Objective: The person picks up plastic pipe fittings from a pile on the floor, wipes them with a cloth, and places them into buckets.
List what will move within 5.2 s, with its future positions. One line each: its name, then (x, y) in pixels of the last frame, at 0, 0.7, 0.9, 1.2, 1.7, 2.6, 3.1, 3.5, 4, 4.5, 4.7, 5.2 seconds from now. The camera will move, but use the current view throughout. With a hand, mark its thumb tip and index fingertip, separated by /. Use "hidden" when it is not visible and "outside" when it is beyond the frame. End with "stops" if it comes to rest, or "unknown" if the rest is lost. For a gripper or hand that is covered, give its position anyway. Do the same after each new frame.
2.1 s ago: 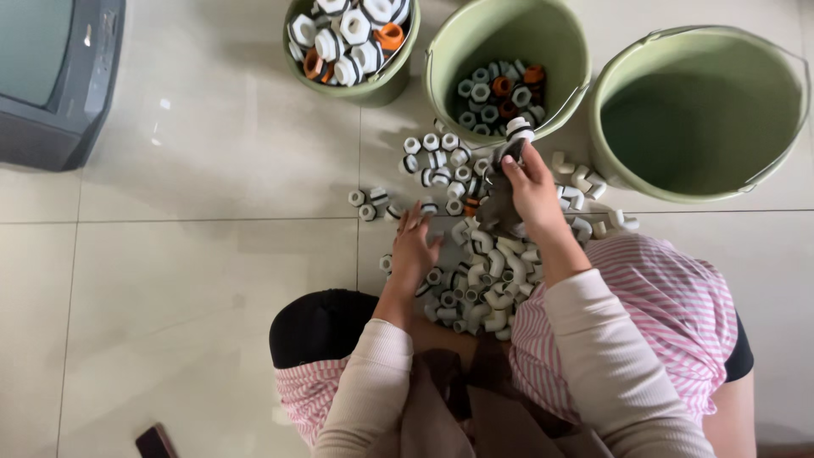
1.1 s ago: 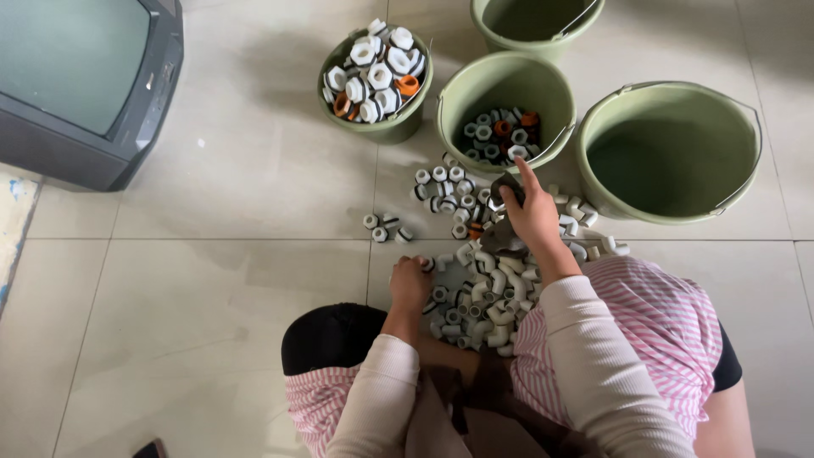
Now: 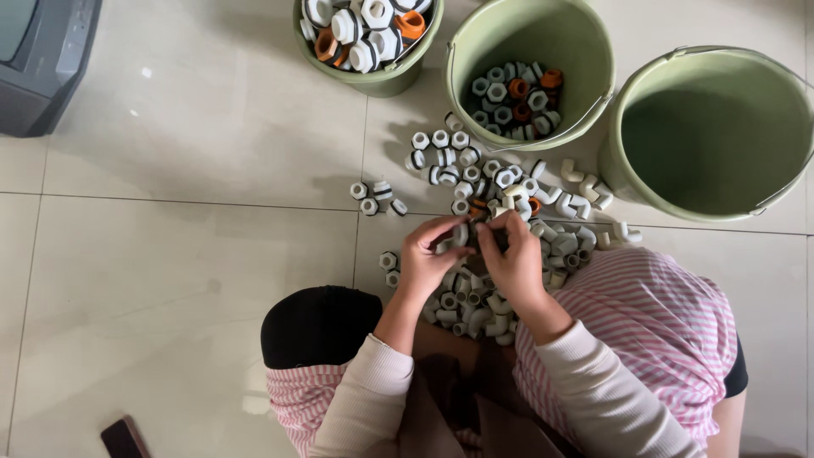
dark brown cloth: (485, 240) (486, 244) (491, 229) (470, 241) (477, 233) (475, 233) (463, 245) (467, 226) (435, 246) (454, 278) (460, 277) (477, 245)
white fitting with black ring: (459, 234) (463, 242) (471, 239) (440, 241) (455, 225) (455, 228) (446, 224) (442, 227) (430, 241) (438, 238) (442, 225) (455, 217)
left hand: (479, 248)/(466, 216) (479, 254)/(469, 222) (486, 258)/(470, 206) (460, 231)/(452, 207) (466, 237)/(455, 213) (451, 230)/(451, 219) (437, 220)/(439, 211) (425, 219)/(449, 226) (425, 217)/(425, 220) (420, 220)/(437, 221) (413, 212)/(426, 214) (447, 221)/(454, 212)
right hand: (481, 228)/(489, 231) (475, 231)/(487, 234) (487, 210)/(497, 216) (461, 239)/(469, 238) (466, 232)/(475, 224) (468, 227)/(473, 224) (460, 237)/(457, 230) (470, 232)/(474, 200) (453, 258)/(442, 248) (459, 237)/(442, 233) (457, 235)/(452, 224) (471, 230)/(465, 216)

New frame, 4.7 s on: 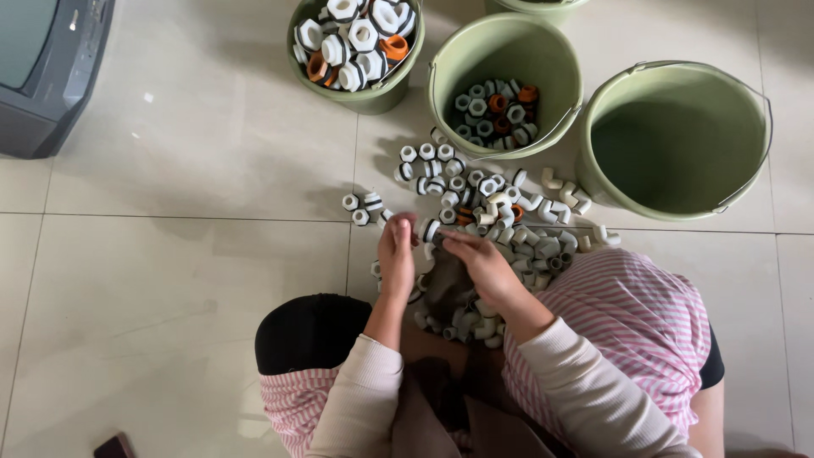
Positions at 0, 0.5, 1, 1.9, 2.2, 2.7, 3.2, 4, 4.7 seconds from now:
dark brown cloth: (446, 280) (462, 248) (455, 244) (454, 263) (449, 260) (445, 255) (453, 258) (456, 259) (454, 244)
left hand: (401, 218)/(414, 220) (433, 225)/(440, 217) (428, 222)/(411, 250) (415, 225)/(425, 210) (435, 237)/(433, 204) (432, 230)/(431, 203) (430, 233)/(420, 200) (454, 249)/(435, 208) (443, 239)/(431, 210)
right hand: (442, 239)/(438, 230) (455, 233)/(450, 220) (451, 240)/(456, 223) (447, 238)/(450, 226) (450, 236)/(453, 226) (453, 233)/(450, 225) (441, 232)/(442, 226) (445, 230)/(440, 223) (469, 212)/(463, 207)

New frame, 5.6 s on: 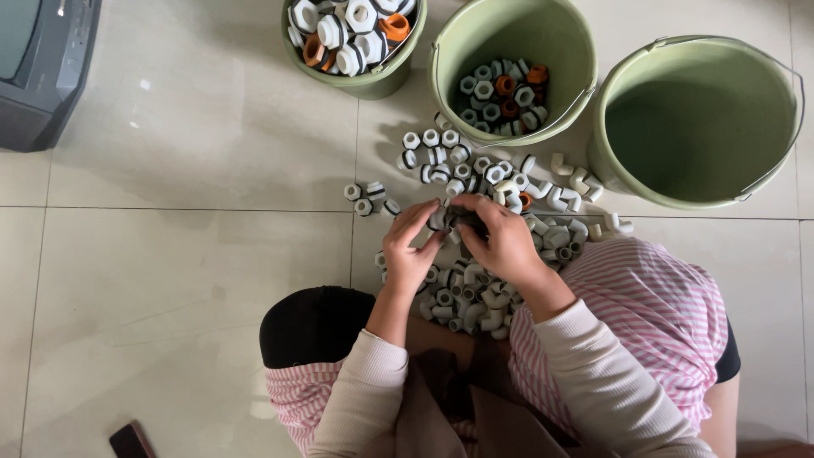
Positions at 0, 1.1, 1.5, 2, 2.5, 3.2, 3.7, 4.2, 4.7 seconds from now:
dark brown cloth: (467, 224) (458, 251) (470, 231) (468, 244) (467, 237) (467, 240) (462, 245) stops
left hand: (446, 225)/(437, 198) (444, 237)/(432, 211) (452, 238)/(438, 208) (455, 238)/(442, 208) (455, 240)/(442, 210) (452, 239)/(444, 235) (426, 229)/(438, 222) (434, 232)/(440, 209) (442, 236)/(440, 212)
right hand: (459, 218)/(459, 205) (468, 215)/(465, 220) (452, 231)/(451, 211) (471, 206)/(465, 203) (455, 219)/(452, 209) (452, 232)/(449, 227) (449, 239)/(447, 236) (451, 232)/(448, 228) (465, 227)/(461, 228)

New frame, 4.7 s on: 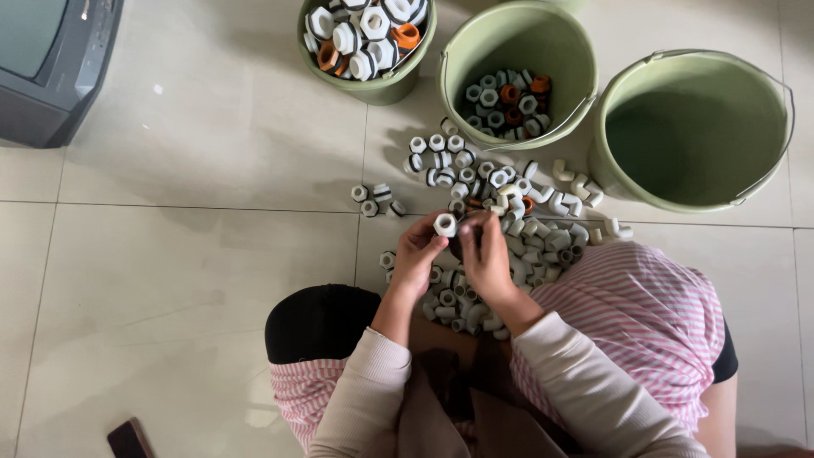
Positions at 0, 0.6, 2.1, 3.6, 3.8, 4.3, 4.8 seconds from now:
dark brown cloth: (464, 243) (470, 243) (466, 239) (508, 183) (506, 185) (514, 209) (480, 244)
white fitting with black ring: (390, 276) (390, 276) hidden hidden hidden (433, 238) (445, 249)
white fitting with black ring: (387, 260) (387, 260) (387, 260) hidden hidden (429, 218) (422, 212)
left hand: (446, 236)/(444, 214) (450, 233)/(458, 210) (437, 227)/(438, 205) (391, 273)/(392, 249) (401, 297)/(395, 262) (435, 238)/(420, 212) (436, 227)/(450, 236)
right hand: (469, 226)/(466, 226) (491, 208)/(483, 217) (484, 208)/(464, 209) (531, 166)/(509, 152) (529, 169)/(510, 156) (542, 192)/(530, 183) (464, 247)/(456, 236)

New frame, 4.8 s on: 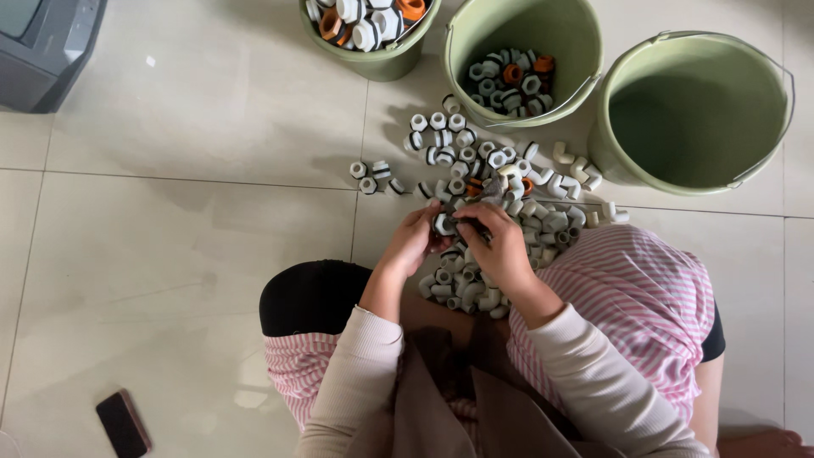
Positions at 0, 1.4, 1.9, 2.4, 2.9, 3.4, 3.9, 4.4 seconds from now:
dark brown cloth: (481, 216) (474, 224) (472, 218) (466, 221) (461, 228) (472, 215) (473, 214) (465, 222)
white fitting with black ring: (444, 224) (454, 222) (446, 214) (448, 216) (452, 208) (449, 202) (452, 190) (442, 201)
left hand: (436, 202)/(449, 212) (435, 195)/(449, 215) (428, 191)/(447, 203) (431, 193)/(443, 208) (435, 201)/(446, 188) (442, 199)/(450, 191) (450, 203)/(457, 187) (426, 193)/(450, 188)
right hand: (465, 219)/(457, 208) (467, 226)/(474, 203) (462, 216)/(459, 207) (463, 218)/(468, 202) (461, 213)/(459, 205) (466, 209)/(471, 197) (465, 205)/(471, 196) (462, 208)/(461, 200)

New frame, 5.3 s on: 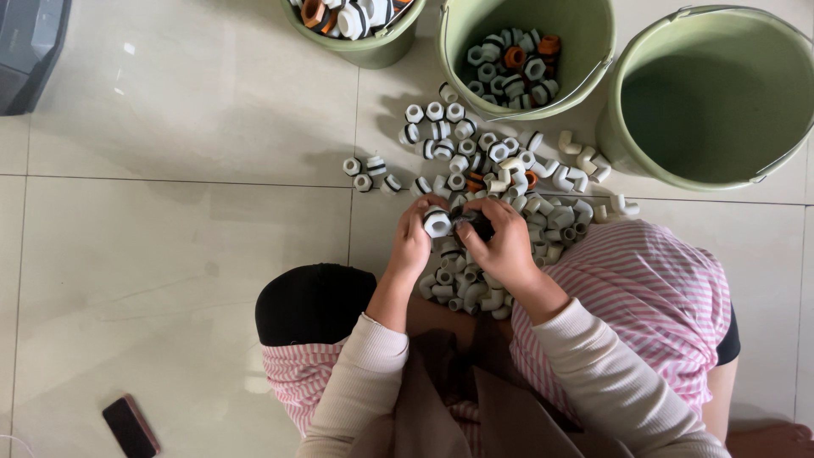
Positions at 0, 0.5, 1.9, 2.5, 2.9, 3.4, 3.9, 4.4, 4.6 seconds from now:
white fitting with black ring: (436, 223) (446, 229) (446, 239) (443, 239) (450, 243) (450, 245) (452, 234) (448, 221) (444, 215)
left hand: (418, 202)/(447, 215) (425, 206)/(453, 218) (442, 213)/(454, 231) (445, 212)/(450, 231) (449, 218)/(459, 235) (444, 217)/(444, 239) (438, 215)/(452, 225) (432, 200)/(452, 207) (422, 199)/(443, 205)
right hand: (464, 217)/(466, 207) (469, 211)/(468, 207) (458, 223)/(456, 216) (458, 229)/(456, 226) (477, 227)/(464, 206) (468, 236)/(454, 223) (480, 226)/(467, 209) (461, 227)/(470, 211) (461, 230)/(466, 219)

